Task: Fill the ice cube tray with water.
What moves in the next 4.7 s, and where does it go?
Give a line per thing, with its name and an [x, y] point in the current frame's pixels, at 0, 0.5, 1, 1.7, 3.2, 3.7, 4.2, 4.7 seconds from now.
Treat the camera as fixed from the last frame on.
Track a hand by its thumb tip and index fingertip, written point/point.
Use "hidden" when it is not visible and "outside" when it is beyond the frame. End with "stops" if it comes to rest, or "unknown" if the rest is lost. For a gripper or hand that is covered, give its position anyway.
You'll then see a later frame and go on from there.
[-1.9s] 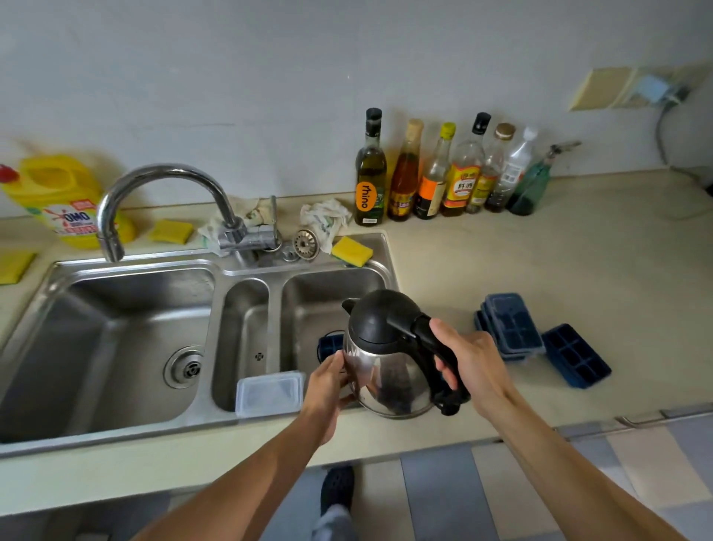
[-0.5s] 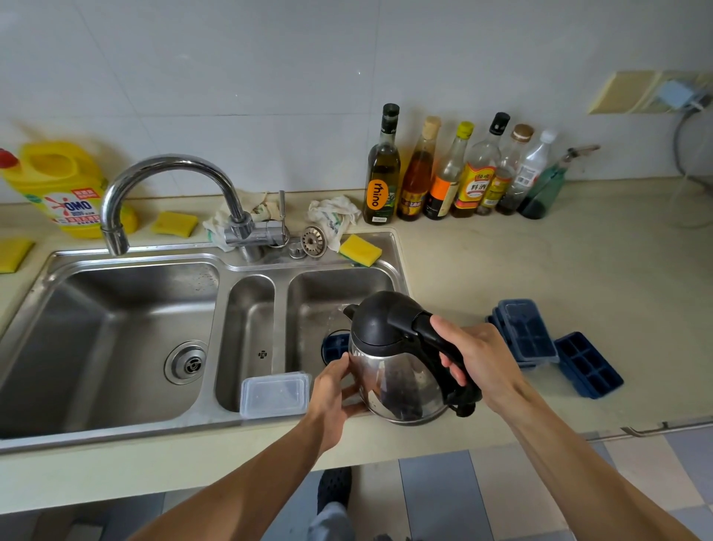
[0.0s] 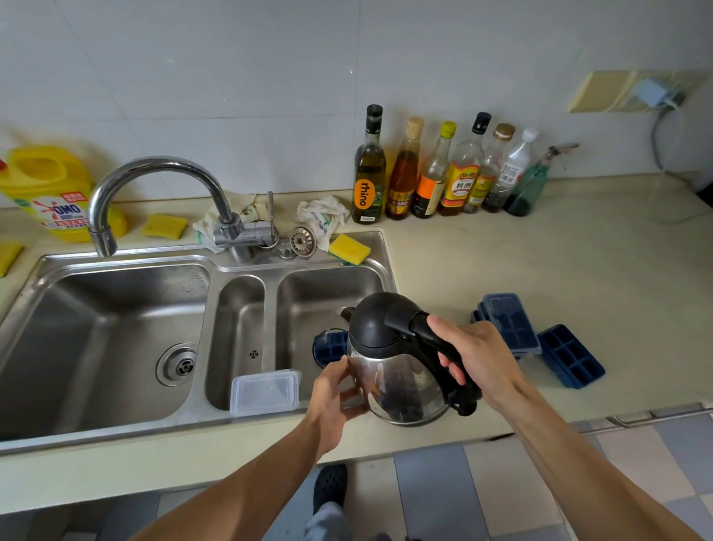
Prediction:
steel kettle with black handle: [396, 360] [407, 361] [417, 360] [418, 348] [434, 236] [440, 238] stops
left hand: [347, 361]/[363, 370] [356, 358]/[374, 369] [367, 356]/[383, 367] [365, 344]/[382, 356] [412, 229]/[415, 228] [347, 281]/[348, 292] [229, 393]/[226, 406] [240, 391]/[240, 401]
right hand: [428, 315]/[439, 362] [445, 314]/[454, 362] [458, 314]/[466, 360] [458, 299]/[465, 344] [476, 220]/[460, 247] [410, 256]/[414, 265] [293, 377]/[301, 371] [294, 371]/[304, 373]

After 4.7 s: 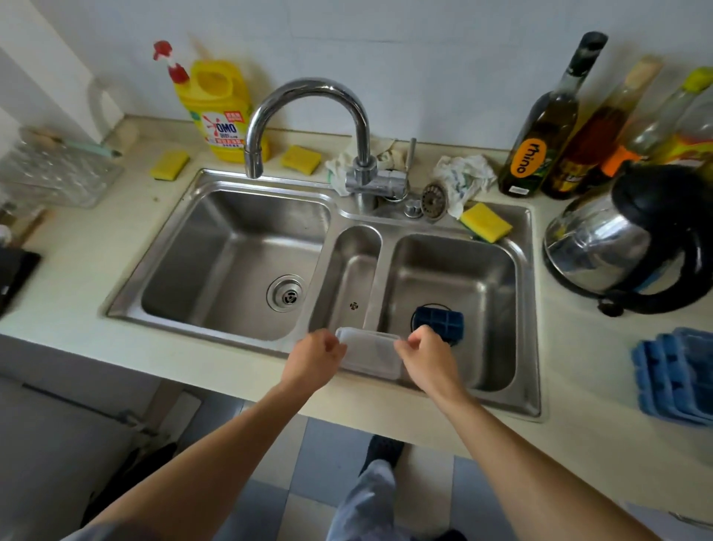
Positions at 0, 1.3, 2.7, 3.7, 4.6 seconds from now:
dark blue ice cube tray: [439, 325] [439, 325] [436, 326] [523, 270] [499, 209]
clear plastic tray lid: [369, 351] [439, 324] [436, 327] [518, 269] [495, 208]
left hand: [341, 342]/[338, 351] [419, 312]/[413, 313] [424, 306]/[416, 316] [522, 208]/[501, 233] [524, 160]/[499, 175]
right hand: [397, 340]/[406, 345] [465, 325]/[466, 317] [457, 325]/[453, 329] [551, 218]/[558, 272] [506, 225]/[501, 217]

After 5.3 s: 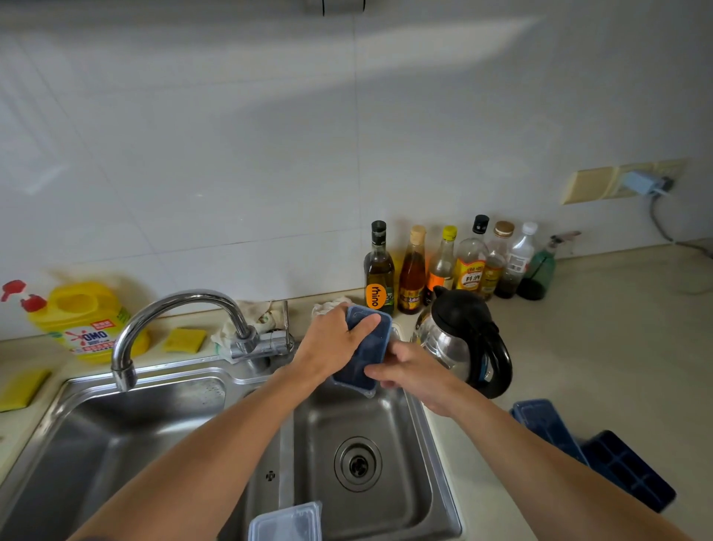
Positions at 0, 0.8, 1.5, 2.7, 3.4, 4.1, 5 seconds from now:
dark blue ice cube tray: [363, 351] [373, 395] [554, 428] [554, 435] stops
clear plastic tray lid: [363, 348] [373, 391] [555, 423] [556, 430] stops
dark blue ice cube tray: [629, 471] [629, 471] [629, 471] [625, 483] [644, 485] [601, 406] [354, 452]
left hand: [374, 311]/[360, 316] [367, 364]/[366, 383] [542, 433]/[529, 412] [647, 480]/[616, 453] [639, 481]/[649, 483] [581, 414]/[582, 417] [337, 444]/[335, 452]
right hand: [365, 370]/[362, 353] [385, 398]/[384, 396] [585, 445]/[575, 435] [695, 505]/[685, 498] [709, 501]/[699, 496] [666, 388]/[662, 383] [375, 449]/[372, 441]

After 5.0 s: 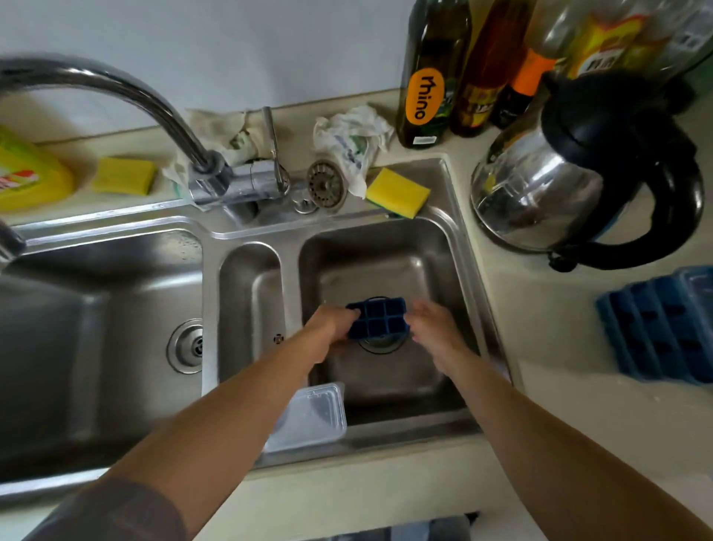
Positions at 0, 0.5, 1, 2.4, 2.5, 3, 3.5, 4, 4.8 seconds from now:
steel kettle with black handle: [582, 173] [582, 173] [582, 173] [513, 322] [510, 340] [481, 380] [467, 376] stops
dark blue ice cube tray: [378, 318] [380, 321] [378, 337] stops
left hand: [357, 311]/[354, 318] [361, 310]/[356, 321] [405, 289]/[408, 308] [426, 327]/[450, 341] [426, 336]/[450, 350] [403, 380]/[430, 395] [392, 383]/[418, 390] [391, 387]/[419, 392] [394, 389]/[415, 392]
right hand: [406, 319]/[402, 309] [416, 305]/[414, 296] outside [690, 348]/[667, 420] [694, 370]/[679, 451] [630, 416]/[636, 496] [586, 389]/[594, 462] [561, 374]/[594, 463] [563, 369]/[584, 444]

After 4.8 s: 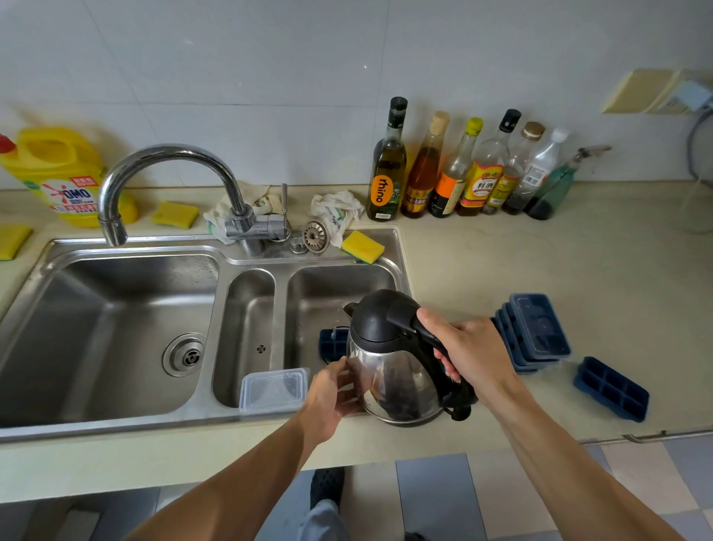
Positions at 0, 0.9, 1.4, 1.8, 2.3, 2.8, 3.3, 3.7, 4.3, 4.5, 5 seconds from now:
steel kettle with black handle: [394, 358] [403, 365] [416, 364] [423, 360] [425, 356] [416, 355] [421, 358] [423, 338] [444, 247] [451, 236] [455, 236]
left hand: [344, 363]/[359, 370] [349, 368]/[368, 376] [360, 366]/[377, 374] [366, 361]/[383, 371] [368, 358]/[382, 366] [361, 357]/[377, 365] [365, 360]/[381, 367] [371, 327]/[384, 340] [423, 242]/[428, 233] [431, 225]/[429, 217] [374, 270]/[378, 280]
right hand: [421, 311]/[434, 357] [428, 314]/[447, 362] [445, 311]/[461, 362] [455, 308]/[469, 360] [457, 302]/[472, 350] [447, 301]/[462, 350] [454, 307]/[467, 355] [470, 297]/[473, 339] [485, 233]/[473, 266] [491, 222]/[474, 255] [469, 230]/[471, 235]

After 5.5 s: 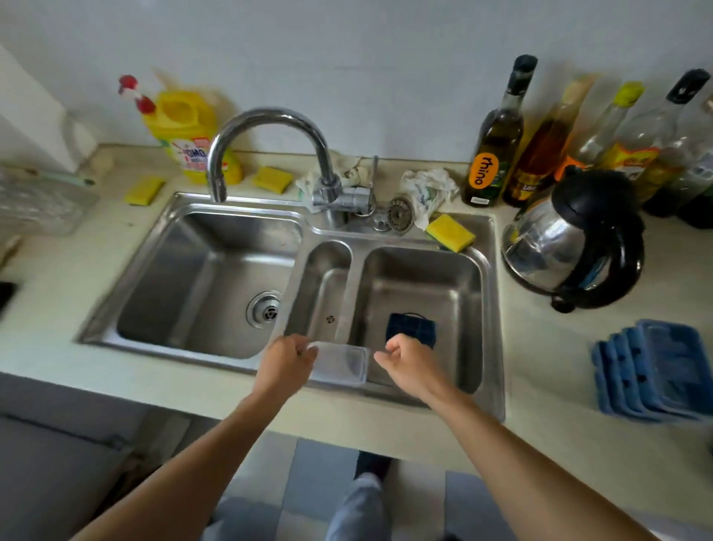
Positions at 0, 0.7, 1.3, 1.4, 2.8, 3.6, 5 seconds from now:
dark blue ice cube tray: [411, 330] [411, 330] [411, 330] [411, 330] [412, 331] [454, 303] [469, 270]
clear plastic tray lid: [338, 364] [335, 358] [413, 331] [415, 333] [412, 336] [451, 305] [459, 271]
left hand: [311, 349]/[309, 362] [302, 339]/[306, 339] [389, 315]/[392, 308] [389, 319]/[392, 311] [388, 318]/[388, 320] [455, 249]/[439, 282] [459, 223]/[449, 260]
right hand: [377, 351]/[383, 347] [360, 352]/[366, 353] [434, 336]/[434, 332] [432, 335]/[433, 330] [435, 339]/[429, 340] [473, 266]/[481, 287] [476, 223]/[469, 247]

